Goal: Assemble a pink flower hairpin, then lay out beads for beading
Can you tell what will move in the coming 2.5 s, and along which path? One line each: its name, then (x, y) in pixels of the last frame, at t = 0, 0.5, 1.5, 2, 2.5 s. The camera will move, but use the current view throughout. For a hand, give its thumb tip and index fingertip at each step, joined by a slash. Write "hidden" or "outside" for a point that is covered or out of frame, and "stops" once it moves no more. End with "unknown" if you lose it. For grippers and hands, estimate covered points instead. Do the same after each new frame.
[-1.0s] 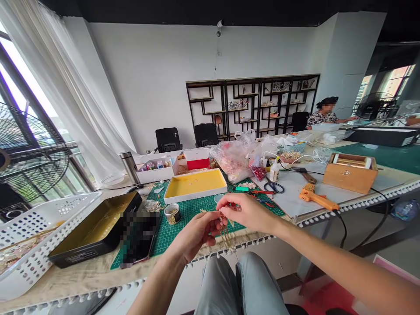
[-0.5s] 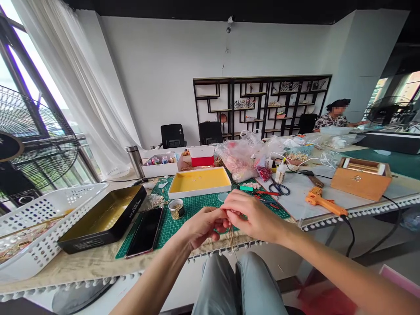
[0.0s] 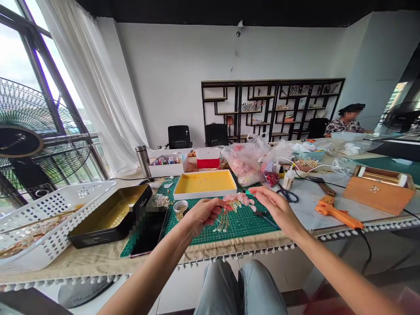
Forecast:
pink flower hairpin: (236, 204) (240, 202) (236, 216) (235, 212) (237, 217)
left hand: (227, 202)/(228, 209) (229, 202)/(221, 209) (235, 209)/(229, 226) (232, 207)/(231, 222) (237, 216)/(238, 226)
right hand: (256, 193)/(249, 192) (242, 217)/(233, 208) (239, 219)/(228, 208) (237, 212)/(226, 206) (251, 220)/(244, 208)

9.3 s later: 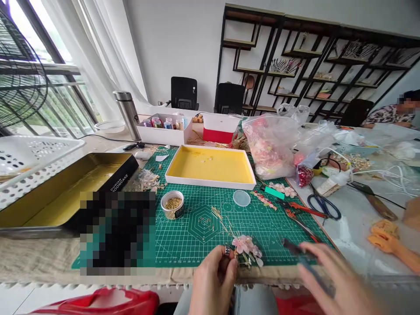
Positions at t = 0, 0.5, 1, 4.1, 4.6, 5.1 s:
pink flower hairpin: (244, 249) (240, 262) (250, 282) outside hidden hidden
blue-handled pliers: (306, 261) (319, 237) stops
left hand: (234, 256)/(232, 268) (248, 269)/(238, 278) outside unknown
right hand: (297, 266)/(296, 247) (264, 261)/(248, 246) (269, 314)/(247, 281) unknown

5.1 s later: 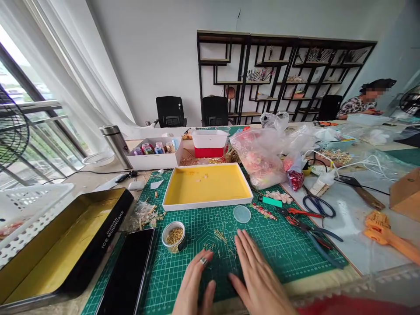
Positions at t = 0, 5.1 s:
left hand: (209, 288)/(207, 257) (215, 271)/(215, 245)

